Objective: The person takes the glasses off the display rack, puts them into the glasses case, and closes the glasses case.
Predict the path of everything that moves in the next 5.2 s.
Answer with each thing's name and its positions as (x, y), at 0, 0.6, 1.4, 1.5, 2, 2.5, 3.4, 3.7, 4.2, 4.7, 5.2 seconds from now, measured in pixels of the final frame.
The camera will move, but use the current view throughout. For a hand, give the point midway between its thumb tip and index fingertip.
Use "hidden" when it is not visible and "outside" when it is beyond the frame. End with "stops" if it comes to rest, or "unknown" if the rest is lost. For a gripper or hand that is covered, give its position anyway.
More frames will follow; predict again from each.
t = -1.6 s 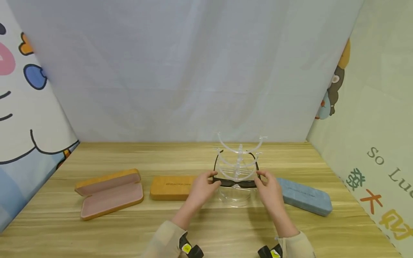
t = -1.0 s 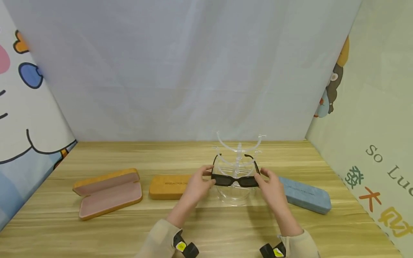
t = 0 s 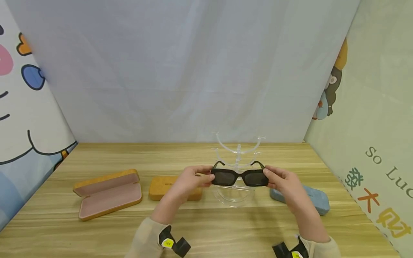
black sunglasses: (239, 176) (241, 170) (245, 165) (247, 164) (249, 165) (248, 166) (243, 167) (230, 168) (201, 175) (177, 184) (166, 189)
left hand: (211, 169) (209, 163) (209, 156) (209, 156) (211, 156) (212, 155) (210, 164) (199, 163) (175, 166) (156, 170) (144, 175)
right hand: (259, 165) (264, 162) (272, 159) (273, 158) (273, 158) (274, 162) (267, 163) (254, 165) (227, 173) (202, 184) (189, 188)

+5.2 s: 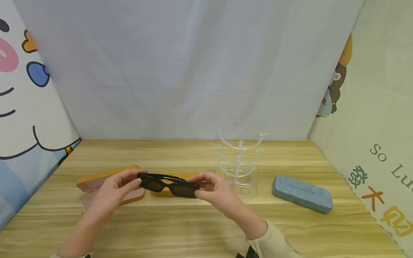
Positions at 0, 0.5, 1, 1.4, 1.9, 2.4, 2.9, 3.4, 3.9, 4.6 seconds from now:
black sunglasses: (167, 185) (157, 186) (146, 184) (138, 180) (127, 183) (121, 186) (115, 187) (113, 189) (112, 191) (111, 193)
left hand: (146, 170) (136, 174) (124, 176) (118, 176) (107, 180) (99, 184) (95, 186) (92, 187) (92, 190) (86, 176)
right hand: (190, 184) (180, 183) (169, 178) (164, 171) (154, 175) (146, 177) (141, 178) (139, 178) (139, 180) (141, 169)

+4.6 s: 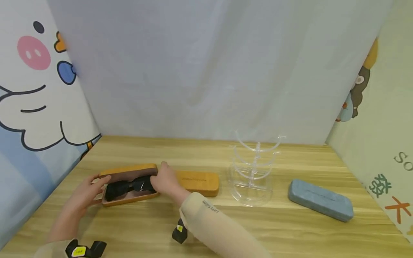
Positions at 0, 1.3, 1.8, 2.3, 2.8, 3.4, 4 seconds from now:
right hand: (158, 166) (151, 167) (151, 169) (150, 171) (150, 172) stops

